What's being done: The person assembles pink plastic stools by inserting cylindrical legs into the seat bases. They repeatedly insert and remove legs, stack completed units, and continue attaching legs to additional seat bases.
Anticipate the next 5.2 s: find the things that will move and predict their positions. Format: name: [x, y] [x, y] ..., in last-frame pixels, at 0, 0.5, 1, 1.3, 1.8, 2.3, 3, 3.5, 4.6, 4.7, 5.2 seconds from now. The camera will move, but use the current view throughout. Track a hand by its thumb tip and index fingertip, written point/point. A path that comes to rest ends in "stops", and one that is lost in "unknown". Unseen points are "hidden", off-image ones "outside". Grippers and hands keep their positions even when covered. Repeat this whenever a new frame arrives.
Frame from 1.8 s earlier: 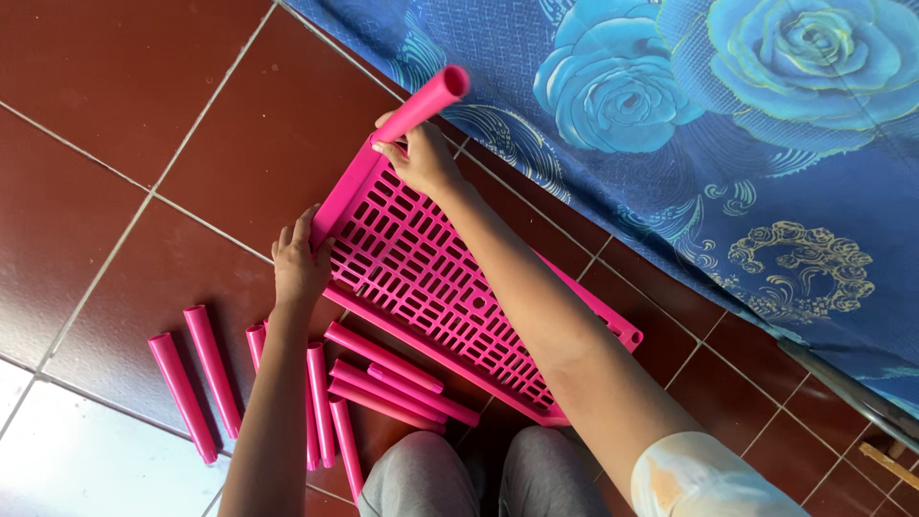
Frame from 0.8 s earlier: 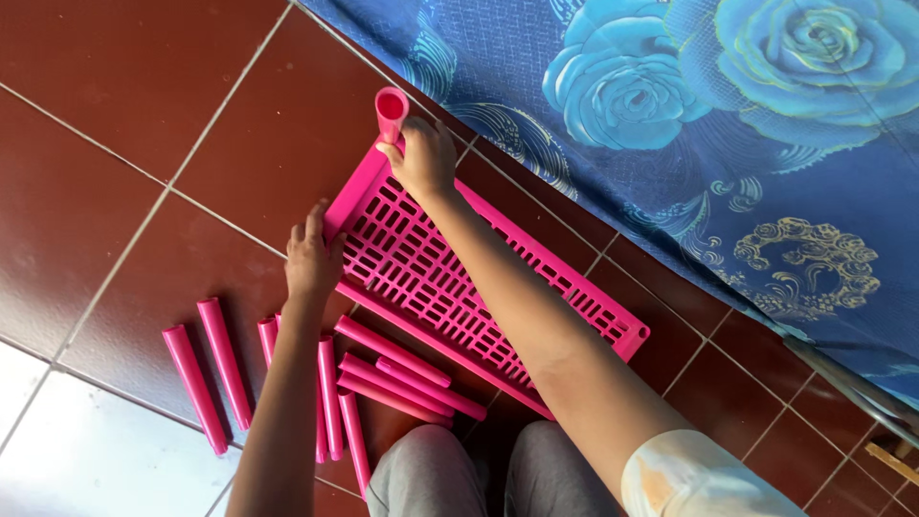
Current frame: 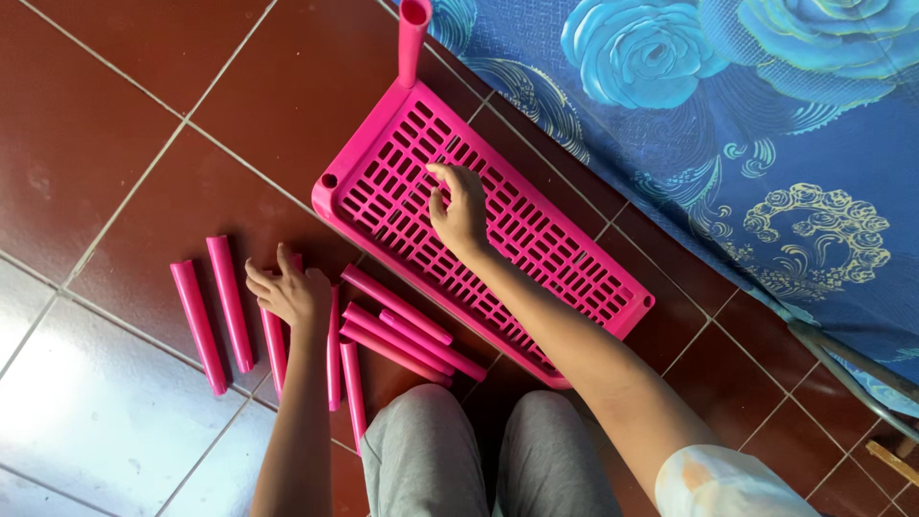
pink plastic tube leg: [274, 342] [292, 324] [314, 301] [322, 266] [446, 146] [404, 143] [360, 148] [314, 174] [292, 136] stops
pink plastic tube leg: [333, 348] [333, 348] [333, 348] [333, 348] [333, 348] [333, 348] [333, 348] [333, 348] [331, 316] [331, 316] [460, 305]
left hand: [308, 274]/[281, 244] [308, 283]/[288, 273] [290, 248]/[277, 245] [274, 209]/[273, 208] [354, 206]/[317, 169] [343, 199]/[319, 170] [343, 198]/[320, 170] [338, 197]/[330, 190] [350, 299]/[316, 288] [344, 294]/[316, 286] [469, 280]/[448, 274]
right hand: [439, 189]/[432, 168] [432, 208]/[422, 199] [373, 304]/[362, 247] [365, 342]/[354, 327] [375, 179]/[375, 169] [349, 174]/[351, 155] [334, 184]/[334, 171] [331, 186]/[334, 167] [449, 268]/[449, 247] [456, 277]/[455, 257] [447, 363]/[447, 321]

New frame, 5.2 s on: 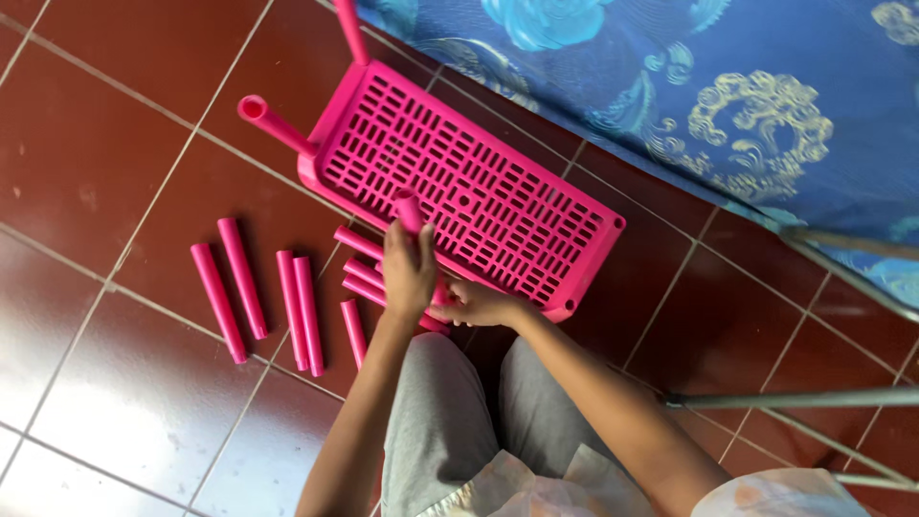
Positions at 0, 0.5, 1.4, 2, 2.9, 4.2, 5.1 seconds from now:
pink slotted plastic tray: [462, 194] [462, 194] [455, 194] [460, 194] [475, 195] [489, 196] [489, 196]
pink plastic tube leg: [421, 244] [623, 204] [705, 238] [686, 226] [690, 223] [710, 224] [710, 224]
pink plastic tube leg: [369, 274] [369, 274] [369, 274] [369, 274] [369, 274] [418, 301] [650, 312]
left hand: [428, 225]/[412, 226] [539, 247]/[522, 204] [498, 268]/[482, 214] [498, 267]/[482, 214] [496, 266]/[481, 213] [376, 294]/[374, 278] [540, 313]/[537, 274]
right hand: [427, 311]/[426, 280] [552, 252]/[558, 236] [615, 231]/[624, 224] [610, 228]/[619, 222] [611, 225]/[627, 221] [524, 286]/[530, 270] [595, 293]/[603, 289]

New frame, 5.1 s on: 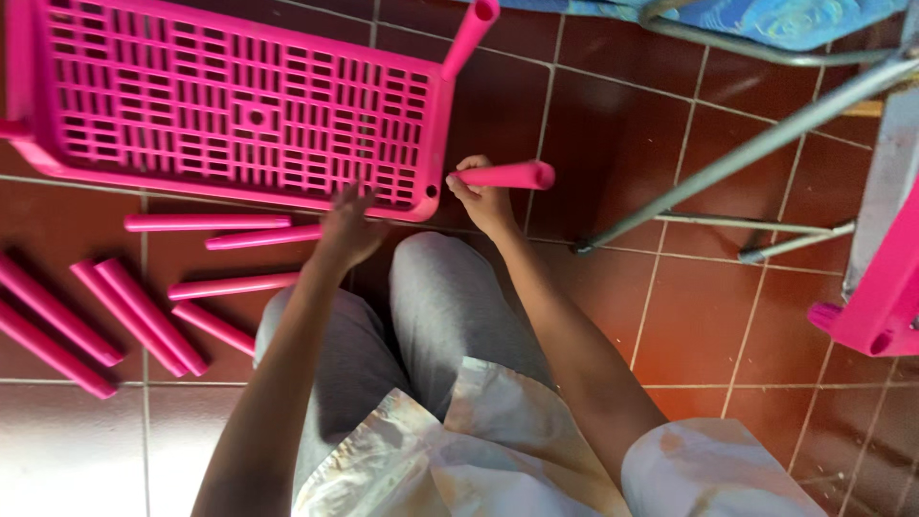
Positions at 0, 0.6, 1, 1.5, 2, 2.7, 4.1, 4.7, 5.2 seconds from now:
pink slotted plastic tray: [247, 109] [265, 112] [266, 109] [270, 106] [264, 108] [224, 183] stops
pink plastic tube leg: [503, 177] [506, 165] [500, 165] [462, 190] [458, 194] [439, 200] stops
left hand: [395, 221]/[378, 181] [369, 230]/[357, 188] [367, 232]/[357, 186] [368, 233]/[357, 185] [373, 229]/[359, 189] [286, 277]/[280, 257] outside outside outside
right hand: [451, 178]/[459, 170] [439, 190]/[447, 178] [438, 196]/[444, 187] [431, 199]/[436, 186] [431, 200]/[436, 188] [371, 229]/[379, 218] outside outside outside

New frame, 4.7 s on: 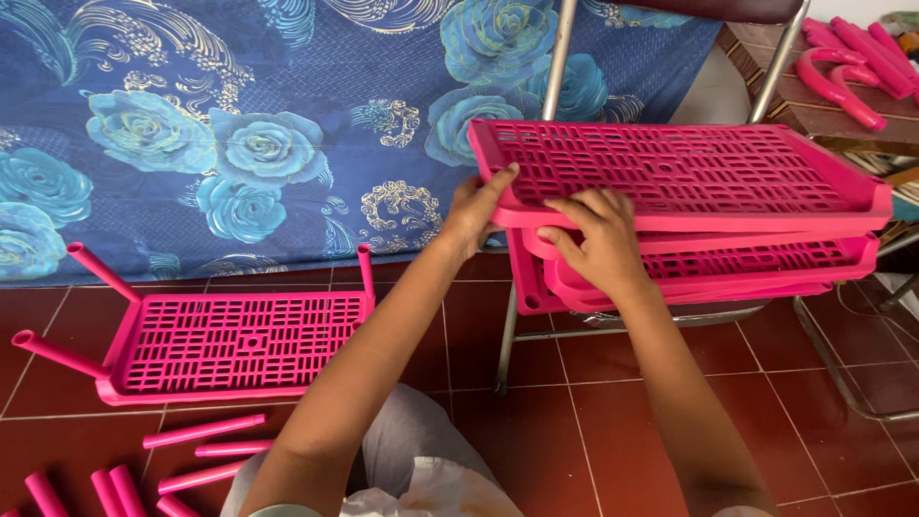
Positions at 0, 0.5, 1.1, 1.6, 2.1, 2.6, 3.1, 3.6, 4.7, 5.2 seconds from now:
pink slotted plastic tray: [675, 172] [686, 175] [450, 161] [205, 180] [164, 222] [179, 245] [187, 270] [201, 273] [213, 283] [218, 292]
left hand: [514, 166]/[505, 178] [521, 187]/[515, 172] [209, 240]/[215, 224] [207, 271]/[225, 235] [210, 283]/[182, 268] [208, 304]/[183, 284] [204, 323]/[186, 309] [218, 322]/[199, 311] [244, 331]/[221, 319] [250, 337]/[234, 328]
right hand: [541, 234]/[551, 204] [547, 251]/[549, 221] [736, 141]/[703, 120] [423, 199]/[425, 180] [401, 247]/[385, 244] [360, 232]/[362, 202] [360, 232]/[355, 198] [369, 232]/[360, 215] [369, 246]/[370, 230] [372, 245]/[373, 230]

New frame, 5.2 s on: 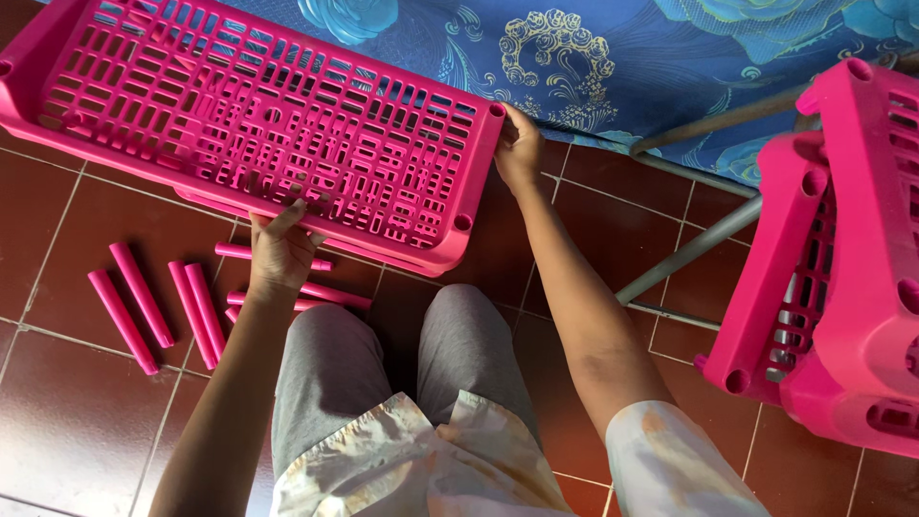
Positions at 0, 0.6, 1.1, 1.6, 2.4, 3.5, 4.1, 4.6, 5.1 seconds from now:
pink slotted plastic tray: [270, 122] [264, 126] [267, 130] [268, 137] [275, 139] [394, 130] [384, 134] [379, 124] [365, 120]
left hand: [301, 204]/[283, 181] [295, 209]/[286, 193] [316, 222]/[310, 204] [324, 223]/[324, 212] [328, 227]/[327, 221] [218, 219]/[139, 183] [198, 181]/[184, 141] [204, 187]/[180, 149] [186, 164]/[164, 145]
right hand: [485, 121]/[493, 99] [486, 169]/[495, 140] [439, 261]/[446, 218] [442, 245]/[448, 221] [445, 240]/[439, 230] [583, 192]/[577, 191] [281, 220]/[247, 167] [257, 204]/[222, 185] [249, 206]/[213, 186]

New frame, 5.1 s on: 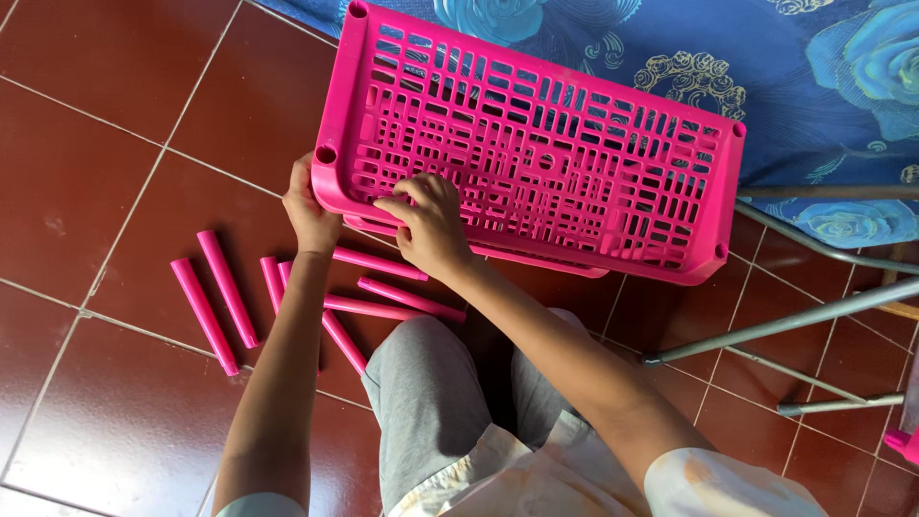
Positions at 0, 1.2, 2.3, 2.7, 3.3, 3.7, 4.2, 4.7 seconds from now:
pink slotted plastic tray: [536, 154] [532, 153] [541, 154] [547, 157] [563, 168] [558, 172] [550, 177] [553, 182]
left hand: [343, 172]/[326, 152] [347, 179]/[321, 155] [351, 187]/[335, 147] [312, 159]/[327, 138] [372, 112]/[366, 67] [383, 108]/[371, 54] [384, 92]/[378, 59] [377, 91]/[372, 68]
right hand: [405, 223]/[381, 203] [399, 224]/[377, 205] [408, 233]/[388, 211] [412, 233]/[398, 213] [378, 95]/[387, 55] [346, 93]/[385, 24] [348, 97]/[378, 49] [355, 71]/[373, 57]

